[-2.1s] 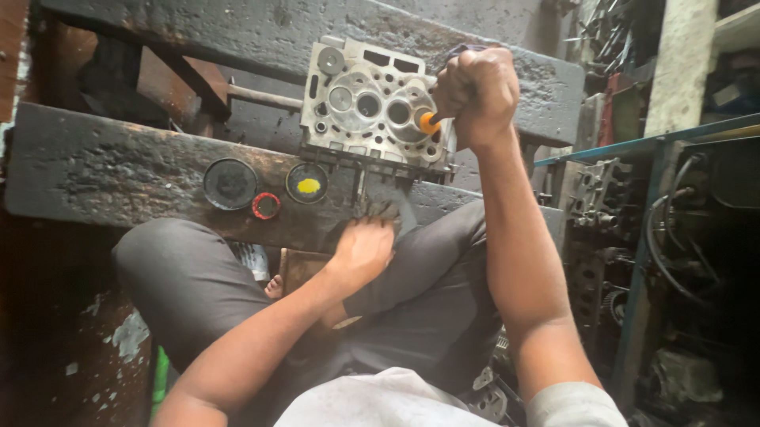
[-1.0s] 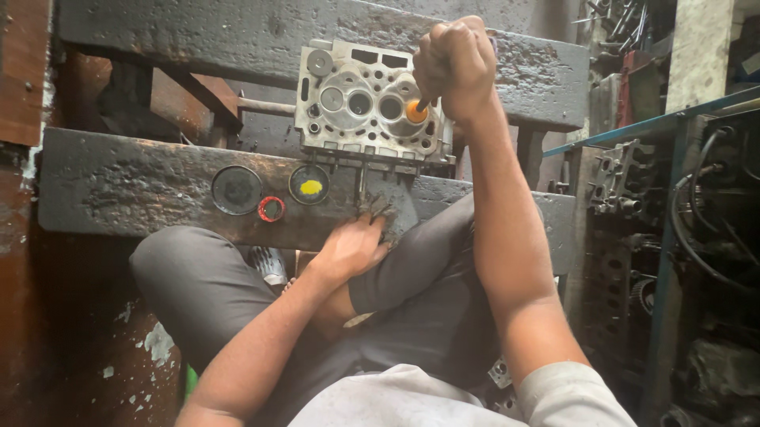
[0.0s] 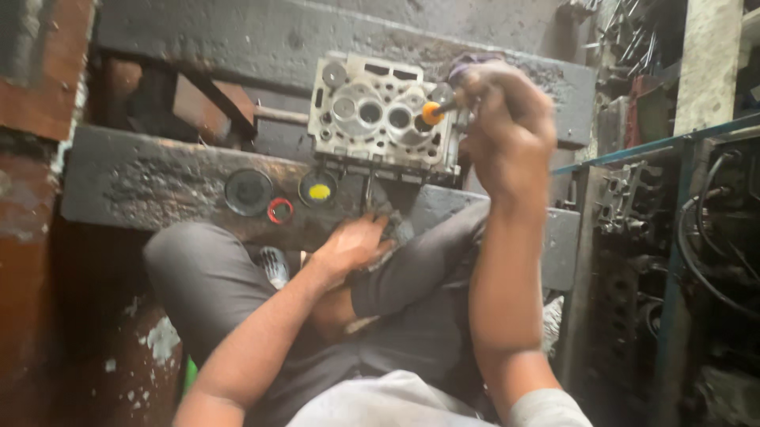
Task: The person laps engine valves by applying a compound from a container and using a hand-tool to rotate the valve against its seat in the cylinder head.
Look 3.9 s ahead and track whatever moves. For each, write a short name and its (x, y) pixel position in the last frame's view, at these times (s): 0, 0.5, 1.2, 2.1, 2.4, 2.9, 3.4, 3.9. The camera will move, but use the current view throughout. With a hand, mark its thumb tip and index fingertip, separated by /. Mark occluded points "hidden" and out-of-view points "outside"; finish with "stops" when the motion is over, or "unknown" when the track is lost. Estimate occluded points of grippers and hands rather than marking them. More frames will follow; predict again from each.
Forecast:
valve lapping stick with orange suction cup: (446, 107) (437, 107) (440, 104) (450, 85) (478, 105) (469, 86) (449, 88) (458, 91)
left hand: (391, 244)/(383, 221) (392, 247)/(384, 222) (391, 223)/(382, 199) outside (506, 123)/(485, 67) (491, 121)/(475, 32) (465, 6)/outside (401, 138)/(391, 101)
right hand: (469, 73)/(453, 74) (462, 58)/(449, 61) (464, 19)/(460, 66) (479, 68)/(482, 45) (505, 57)/(518, 41) (518, 40)/(523, 26) (480, 72)/(497, 41) (487, 34)/(460, 40)

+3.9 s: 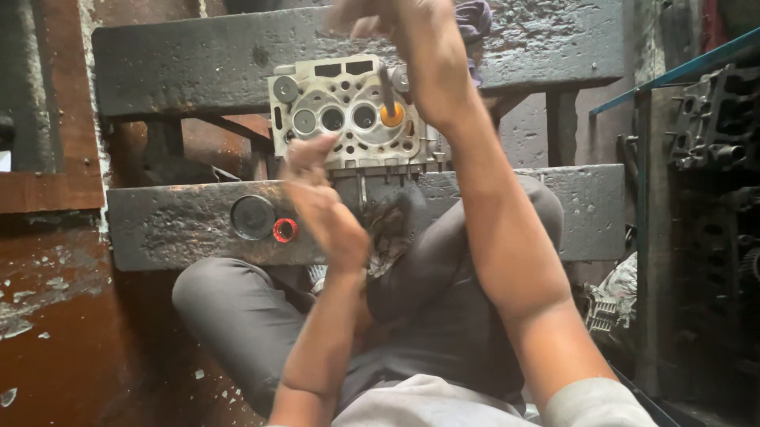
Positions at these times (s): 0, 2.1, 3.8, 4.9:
valve lapping stick with orange suction cup: (387, 93) (387, 93) (387, 93) (358, 127)
left hand: (316, 185)/(308, 139) (341, 198)/(323, 144) (300, 195)/(282, 158) (323, 247)/(312, 212)
right hand: (402, 23)/(382, 34) (436, 4)/(433, 28) unknown

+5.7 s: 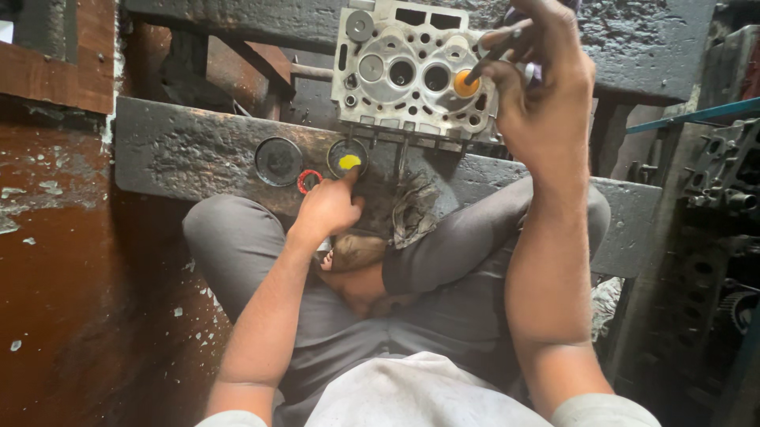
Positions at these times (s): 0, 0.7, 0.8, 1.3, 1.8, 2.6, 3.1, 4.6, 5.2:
valve lapping stick with orange suction cup: (493, 55) (493, 52) (493, 44) (494, 48) (509, 46) (487, 42) (482, 66) (462, 59) (466, 65)
left hand: (357, 201)/(354, 168) (369, 167)/(368, 132) (390, 153)/(398, 104) (423, 120)/(440, 68) (420, 121)/(447, 67) (421, 114)/(440, 65) (330, 157)/(333, 114) (305, 210)/(301, 176) (305, 208)/(302, 174)
right hand: (487, 55)/(518, 6) (485, 55)/outside (480, 57)/outside (489, 34)/(511, 12) (532, 23)/(534, 2) (473, 41)/(488, 27) (477, 44)/(493, 31) (460, 47)/(493, 12) (463, 51)/(499, 16)

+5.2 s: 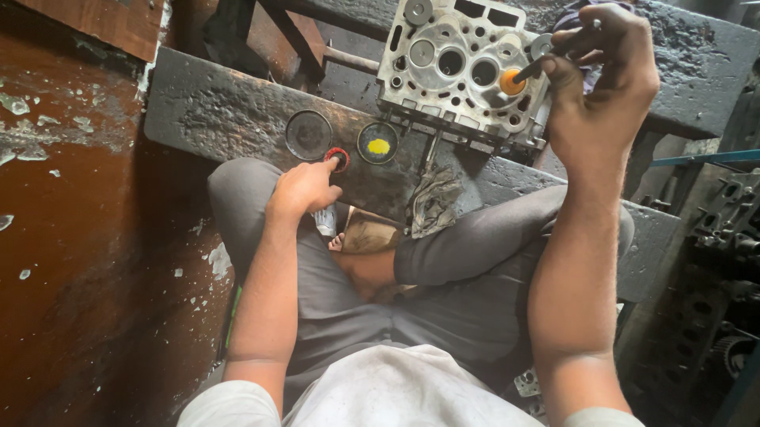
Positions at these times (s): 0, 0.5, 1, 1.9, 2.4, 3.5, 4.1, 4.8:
valve lapping stick with orange suction cup: (543, 63) (537, 66) (537, 66) (564, 58) (603, 39) (564, 56) (598, 47) (568, 59)
dirty grey rag: (435, 200) (435, 200) (435, 200) (435, 200) (435, 200) (441, 196) (452, 219) (441, 203)
left hand: (333, 192)/(334, 159) (333, 191)/(334, 159) (334, 192)/(334, 159) (472, 151)/(478, 102) (506, 125)/(509, 86) (441, 216)/(441, 202) (511, 185)/(500, 104) (440, 231)/(450, 204)
right hand: (541, 50)/(581, 22) (536, 50)/(574, 29) (537, 52)/(570, 34) (553, 64)/(593, 14) (590, 39)/(626, 22) (533, 56)/(590, 15) (576, 50)/(594, 31) (554, 70)/outside

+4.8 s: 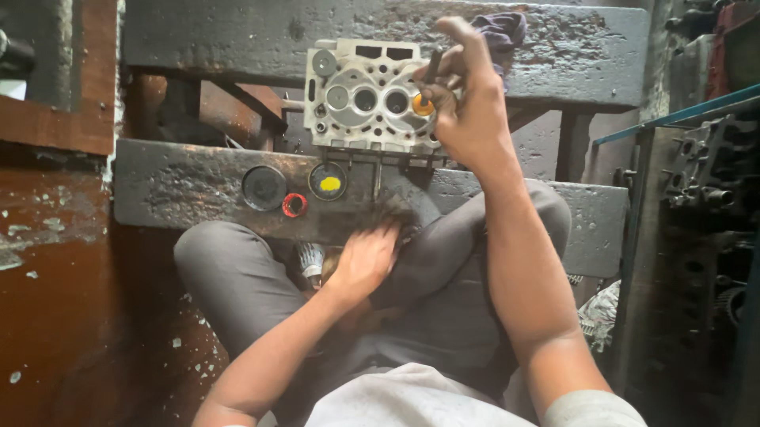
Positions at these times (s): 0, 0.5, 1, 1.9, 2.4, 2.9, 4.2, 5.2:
valve lapping stick with orange suction cup: (430, 78) (418, 92) (422, 73) (432, 84) (418, 96) (405, 107) (430, 76) (455, 65)
left hand: (394, 247)/(397, 220) (385, 224)/(390, 221) (416, 151)/(395, 96) (390, 88)/(410, 0) (381, 38)/outside outside (327, 143)/(321, 101) (407, 25)/outside
right hand: (428, 88)/(440, 24) outside/(445, 45) outside (471, 27)/(505, 0) (450, 55)/(475, 23) (441, 79)/(453, 47) (454, 4)/(427, 20) outside

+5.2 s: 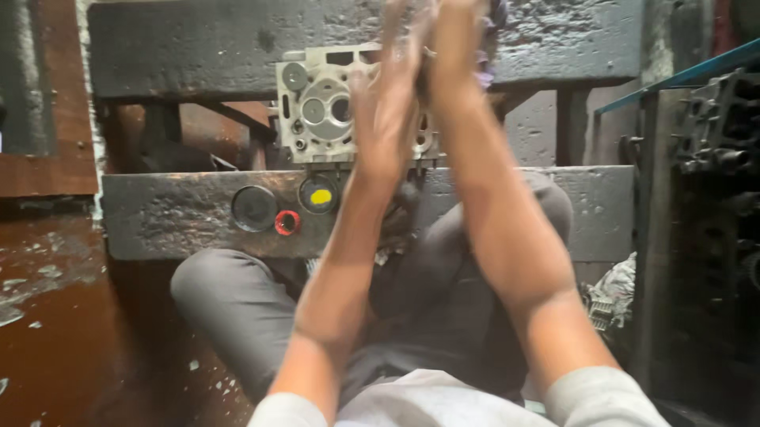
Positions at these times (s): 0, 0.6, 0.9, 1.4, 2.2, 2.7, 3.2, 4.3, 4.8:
valve lapping stick with orange suction cup: (424, 81) (392, 102) (423, 72) (402, 99) (429, 79) (424, 77) hidden (423, 76) (414, 68)
left hand: (363, 52)/outside outside (373, 70)/outside (356, 22)/outside (372, 100)/(383, 14) (394, 195)/(365, 131) (258, 169)/(279, 134) (318, 38)/outside (396, 58)/outside
right hand: outside (423, 63)/(441, 24) (460, 32)/outside (426, 68)/(451, 27) outside outside (410, 30)/(399, 52) (456, 1)/outside (444, 43)/(466, 9)

